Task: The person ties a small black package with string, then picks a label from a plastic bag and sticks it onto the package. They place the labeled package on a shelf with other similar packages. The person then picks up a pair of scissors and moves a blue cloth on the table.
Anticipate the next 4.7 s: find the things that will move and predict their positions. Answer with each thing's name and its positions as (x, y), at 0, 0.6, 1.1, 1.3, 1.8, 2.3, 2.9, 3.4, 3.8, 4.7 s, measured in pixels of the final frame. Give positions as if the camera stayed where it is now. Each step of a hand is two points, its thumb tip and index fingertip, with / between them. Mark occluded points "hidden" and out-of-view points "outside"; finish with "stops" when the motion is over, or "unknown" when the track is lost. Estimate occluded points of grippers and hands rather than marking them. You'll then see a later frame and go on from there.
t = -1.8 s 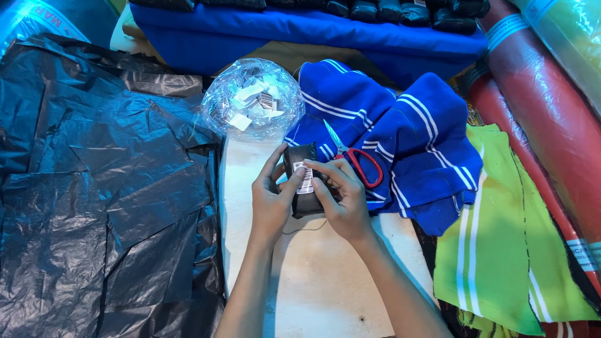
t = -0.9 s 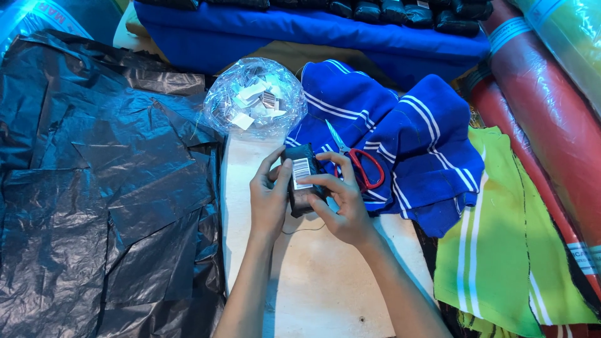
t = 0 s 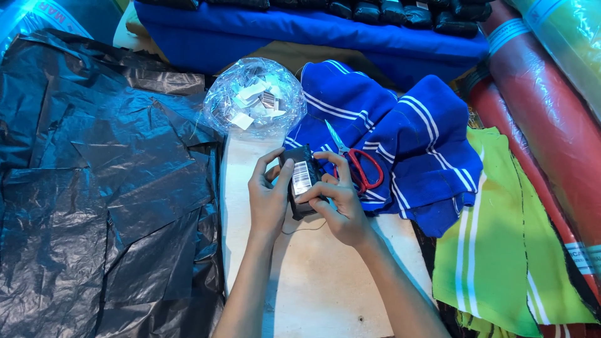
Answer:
small black package with barcode label: (302, 182) (307, 183) (318, 175) (320, 178) (316, 178) (314, 178) (312, 177) (314, 166) (327, 144) (362, 109)
left hand: (297, 159)/(288, 146) (303, 165)/(294, 142) (315, 174)/(290, 146) (309, 170)/(302, 162) (309, 171)/(300, 166) (300, 163)/(301, 164) (300, 165)/(294, 160) (298, 167)/(280, 146) (299, 154)/(281, 149) (338, 91)/(327, 79)
right hand: (312, 198)/(297, 201) (311, 193)/(309, 152) (334, 172)/(352, 147) (327, 174)/(340, 149) (330, 168)/(332, 152) (336, 166)/(333, 152) (334, 168)/(332, 151) (340, 167)/(339, 148) (351, 152)/(366, 129) (367, 122)/(390, 112)

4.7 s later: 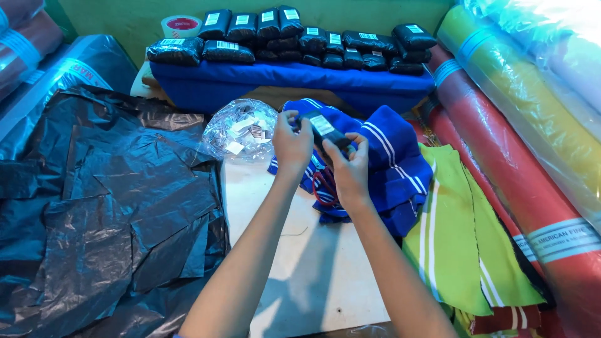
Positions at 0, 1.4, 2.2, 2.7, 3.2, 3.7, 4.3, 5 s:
small black package with barcode label: (325, 132) (312, 20) (311, 23) (311, 23) (311, 22) (309, 21) (309, 21) (310, 27)
left hand: (305, 121)/(298, 113) (310, 44)/(310, 25) (306, 42)/(306, 22) (312, 50)/(313, 27) (311, 48)/(312, 26) (311, 51)/(314, 28) (309, 50)/(313, 31) (305, 141)/(302, 140)
right hand: (328, 141)/(347, 134) (319, 32)/(323, 28) (320, 35)/(323, 22) (319, 36)/(319, 21) (317, 36)/(321, 24) (316, 36)/(320, 25) (315, 35)/(318, 25) (311, 131)/(315, 143)

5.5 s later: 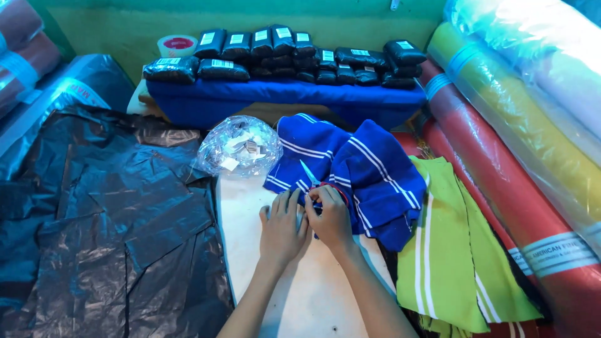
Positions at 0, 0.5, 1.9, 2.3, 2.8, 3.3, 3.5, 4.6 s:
red-handled scissors: (317, 185) (317, 185) (317, 185) (320, 188) (327, 190) (302, 193) (285, 207) (140, 218)
left hand: (306, 215)/(299, 192) (267, 215)/(262, 198) (231, 206)/(232, 201) (314, 202)/(302, 187) (314, 179)/(304, 176) (303, 192)/(297, 183) (288, 209)/(282, 201) (129, 231)/(124, 225)
right hand: (307, 196)/(307, 198) (282, 207)/(280, 204) (246, 182)/(246, 182) (320, 203)/(330, 195) (322, 201)/(333, 198) (303, 211)/(309, 200) (284, 221)/(292, 214) (147, 222)/(157, 219)

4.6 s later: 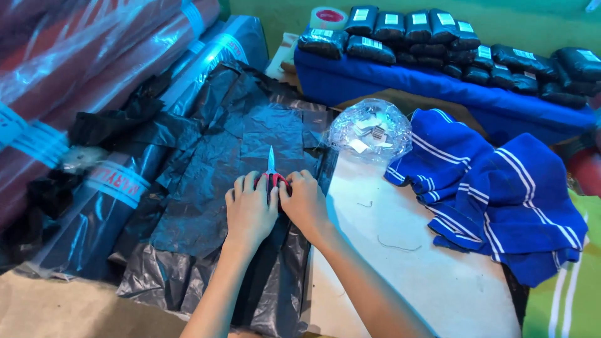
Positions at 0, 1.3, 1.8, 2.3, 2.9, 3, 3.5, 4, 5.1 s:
blue cloth with white stripes: (479, 188) (474, 180) (493, 190) (494, 198) (486, 195) (478, 194) (490, 195) (472, 197) (494, 193)
left hand: (274, 187)/(265, 180) (475, 193)/(439, 188) (497, 180)/(491, 146) (502, 214)/(497, 152) (471, 225)/(446, 194) (451, 215)/(446, 205) (463, 166)/(420, 176) (465, 158)/(409, 154) (477, 172)/(445, 146)
right hand: (281, 182)/(287, 182) (520, 198)/(573, 186) (572, 193)/(561, 211) (544, 208)/(562, 210) (516, 211)/(546, 199) (480, 217)/(496, 202) (480, 180)/(489, 177) (465, 153)/(480, 156) (508, 187)/(522, 179)

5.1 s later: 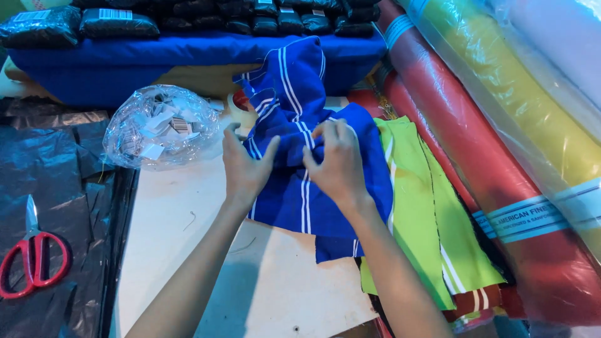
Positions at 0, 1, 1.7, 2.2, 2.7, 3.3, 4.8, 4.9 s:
red-handled scissors: (33, 237) (33, 237) (33, 237) (33, 237) (33, 237) (33, 237) (7, 248) outside
blue cloth with white stripes: (310, 155) (303, 166) stops
left hand: (280, 141)/(241, 124) (267, 240)/(263, 209) (268, 238)/(255, 209) (269, 231)/(252, 199) (267, 233)/(249, 204) (263, 222)/(247, 200) (139, 243)/(122, 229) (159, 240)/(137, 222)
right hand: (309, 148)/(314, 136) (272, 242)/(273, 207) (289, 218)/(290, 195) (278, 218)/(278, 192) (277, 216)/(277, 190) (278, 208)/(277, 199) outside/(34, 239) outside

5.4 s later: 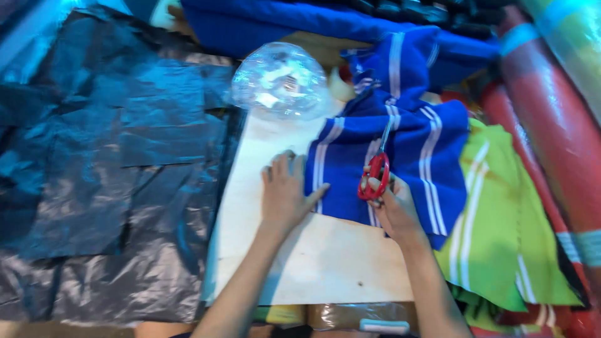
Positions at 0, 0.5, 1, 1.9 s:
red-handled scissors: (380, 161) (392, 161) (377, 135) (386, 150)
blue cloth with white stripes: (390, 143) (389, 143) (390, 130) (391, 125)
left hand: (326, 189)/(301, 157) (356, 199)/(333, 168) (354, 171)/(331, 141) (339, 176)/(364, 165)
right hand: (367, 177)/(365, 174) (374, 179)/(378, 168) (362, 148)/(372, 139) (372, 158)/(372, 154)

